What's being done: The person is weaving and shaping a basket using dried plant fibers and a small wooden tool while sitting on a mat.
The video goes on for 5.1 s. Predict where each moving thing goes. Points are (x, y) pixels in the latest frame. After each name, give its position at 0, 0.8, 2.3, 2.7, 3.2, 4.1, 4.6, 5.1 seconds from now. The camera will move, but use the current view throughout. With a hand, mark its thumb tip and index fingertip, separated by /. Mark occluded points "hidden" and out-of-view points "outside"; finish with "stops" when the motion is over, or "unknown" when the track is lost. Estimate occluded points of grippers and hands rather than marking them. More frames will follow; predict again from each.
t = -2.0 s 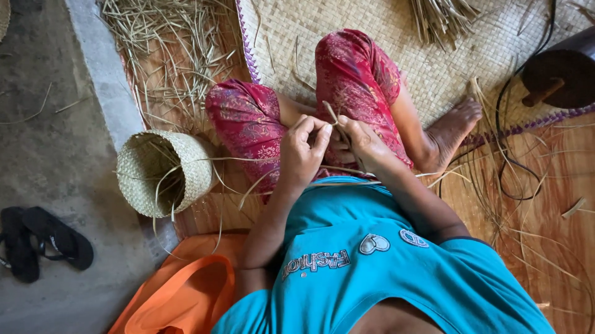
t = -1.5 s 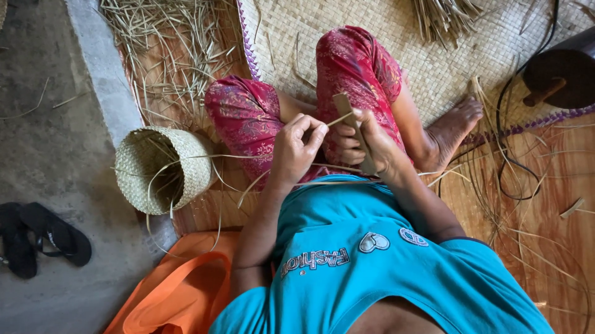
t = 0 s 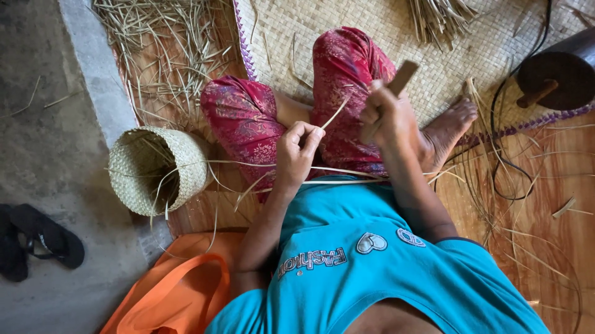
small flat wooden tool: (390, 97) (355, 117) (338, 123) (365, 128) (384, 115) (349, 122) (419, 82) (361, 134)
long dried plant fiber strip: (323, 128) (327, 129) (327, 128) (317, 131) (307, 128) (332, 137) (322, 146) (343, 138)
left hand: (320, 130)/(323, 137) (322, 132)/(323, 139) (325, 132)/(325, 139) (301, 140)/(300, 144) (274, 145)/(273, 150) (333, 142)/(326, 146) (293, 169)/(292, 177) (338, 145)/(337, 148)
right hand: (376, 85)/(382, 101) (357, 104)/(354, 103) (337, 122)/(336, 127) (361, 107)/(351, 123) (390, 84)/(373, 103) (335, 115)/(348, 120) (415, 64)/(422, 84) (362, 134)/(356, 125)

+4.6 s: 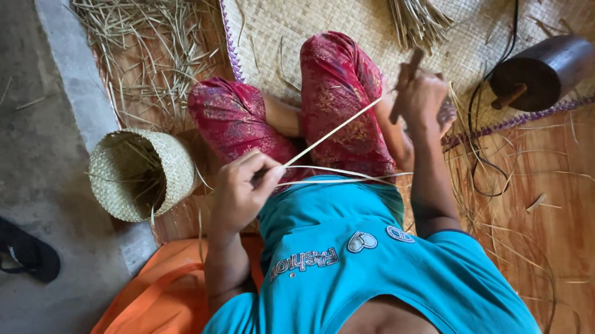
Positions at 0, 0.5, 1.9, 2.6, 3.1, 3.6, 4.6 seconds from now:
small flat wooden tool: (405, 85) (350, 135) (328, 117) (385, 90) (408, 91) (454, 96) (359, 137)
long dried plant fiber strip: (311, 147) (333, 138) (319, 135) (323, 149) (301, 156) (268, 144) (312, 137)
left hand: (284, 169)/(283, 177) (329, 145)/(328, 148) (317, 140)/(313, 143) (282, 194)/(282, 197) (176, 244)/(167, 242) unknown
right hand: (401, 68)/(408, 87) (352, 134)/(346, 126) (315, 119)/(319, 109) (377, 76)/(380, 101) (407, 69)/(406, 98) (454, 78)/(451, 103) (355, 119)/(349, 141)

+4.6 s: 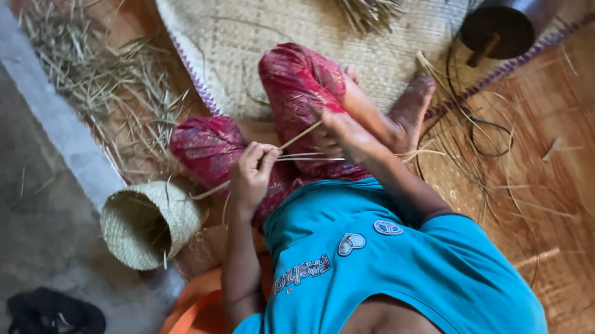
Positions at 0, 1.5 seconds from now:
small flat wooden tool: (333, 128) (317, 118)
long dried plant fiber strip: (286, 145) (311, 122)
left hand: (276, 151)/(278, 157) (315, 128)/(309, 126)

